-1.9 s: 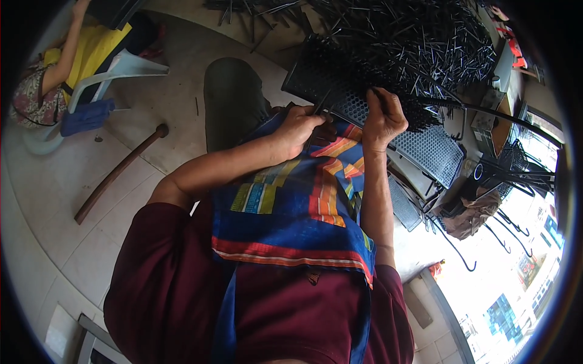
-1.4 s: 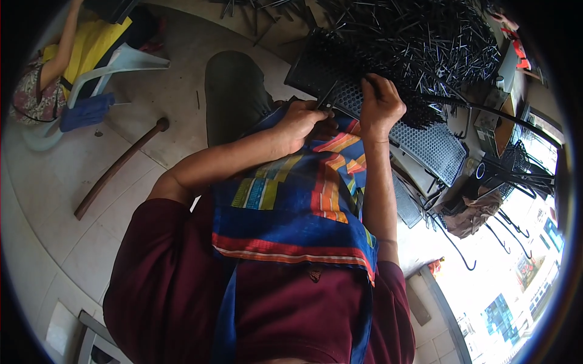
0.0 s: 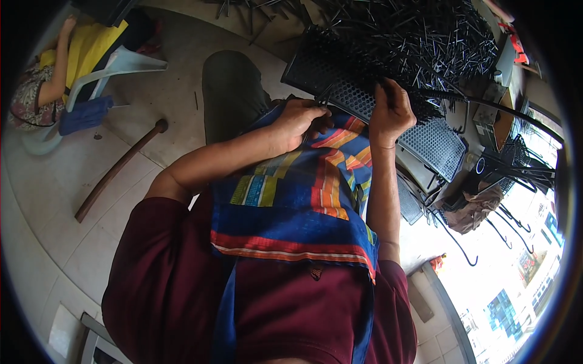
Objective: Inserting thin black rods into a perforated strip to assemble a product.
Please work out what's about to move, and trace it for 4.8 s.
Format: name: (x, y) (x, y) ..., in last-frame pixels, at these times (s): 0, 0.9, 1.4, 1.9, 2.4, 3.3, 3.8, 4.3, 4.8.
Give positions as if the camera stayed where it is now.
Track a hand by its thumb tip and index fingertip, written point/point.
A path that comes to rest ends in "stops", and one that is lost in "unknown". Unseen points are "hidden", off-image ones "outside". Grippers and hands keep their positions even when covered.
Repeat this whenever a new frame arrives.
small bunch of thin black rods: (322, 106) (324, 108) (325, 106) (326, 107) (324, 109) (325, 106) (331, 111) (293, 96) (289, 88)
left hand: (324, 110)/(330, 115) (326, 111)/(334, 115) (326, 110)/(334, 116) (327, 109)/(336, 115) (330, 113)/(339, 116) (331, 111)/(338, 117) (334, 117)/(343, 123) (296, 99)/(301, 93) (294, 94)/(300, 88)
right hand: (382, 85)/(386, 78) (382, 86)/(385, 74) (381, 85)/(382, 72) (377, 88)/(375, 75) (368, 93)/(371, 82) (379, 84)/(383, 80) (358, 90)/(362, 81) (336, 50)/(338, 45) (320, 48)/(320, 41)

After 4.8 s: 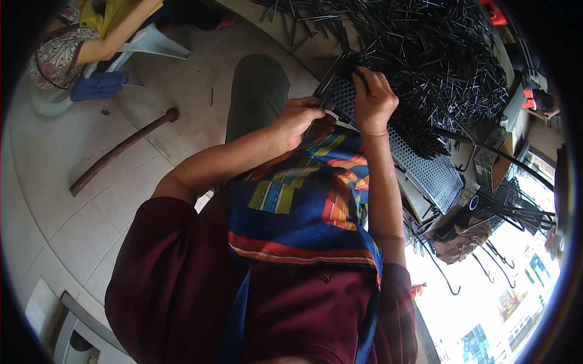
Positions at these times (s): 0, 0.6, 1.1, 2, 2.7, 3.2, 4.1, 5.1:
small bunch of thin black rods: (321, 106) (341, 121) (373, 84) (370, 86) (369, 86) (365, 84) hidden hidden
left hand: (324, 112)/(331, 108) (342, 114)/(348, 128) (322, 114)/(328, 122) (317, 111)/(322, 115) (318, 111)/(321, 114) (318, 112)/(321, 114) (316, 111)/(320, 113) (301, 47)/(303, 35)
right hand: (358, 75)/(360, 69) (346, 107)/(343, 106) (370, 85)/(372, 80) (371, 90)/(372, 83) (371, 89)/(373, 82) (367, 88)/(369, 82) (356, 88)/(360, 81) (353, 144)/(356, 141)

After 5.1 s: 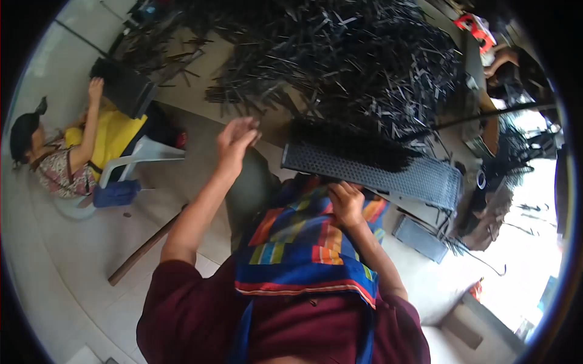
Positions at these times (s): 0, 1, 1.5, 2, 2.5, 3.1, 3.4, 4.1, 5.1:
large handful of thin black rods: hidden hidden (300, 53) (346, 57) (335, 48) (323, 65) (320, 69) (294, 75) (286, 86)
left hand: (253, 132)/(251, 121) (278, 72)/(277, 42) (286, 64)/(281, 47) (343, 43)/(346, 45) (331, 30)/(329, 30) (329, 53)/(329, 51) (324, 75)/(334, 64) (299, 89)/(301, 85) (293, 90)/(284, 87)
right hand: (331, 192)/(331, 188) (335, 198)/(334, 193) (332, 198)/(331, 193) (349, 73)/(371, 52) (351, 60)/(356, 55) (337, 61)/(329, 60) (337, 46)/(328, 48) (357, 59)/(373, 58) (302, 107)/(304, 95)

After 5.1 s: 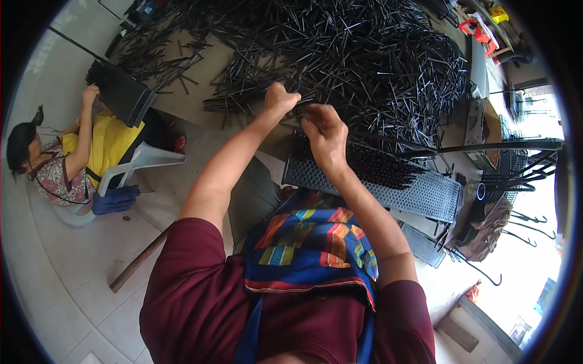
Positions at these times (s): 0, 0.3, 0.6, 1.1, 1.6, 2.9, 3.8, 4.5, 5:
large handful of thin black rods: (290, 94) (294, 87) (315, 130) (311, 205) (305, 195) (294, 188) stops
left hand: (296, 98)/(287, 94) (300, 71)/(297, 69) (333, 138)/(329, 132) (322, 217)/(324, 208) (314, 201)/(314, 197) (307, 193)/(308, 195) stops
right hand: (307, 122)/(309, 109) (319, 136)/(321, 127) (351, 131)/(337, 121) (327, 202)/(327, 204) (339, 193)/(338, 195) (325, 161)/(325, 155) (319, 155)/(320, 151) (320, 156)/(320, 152) (319, 159)/(317, 154)

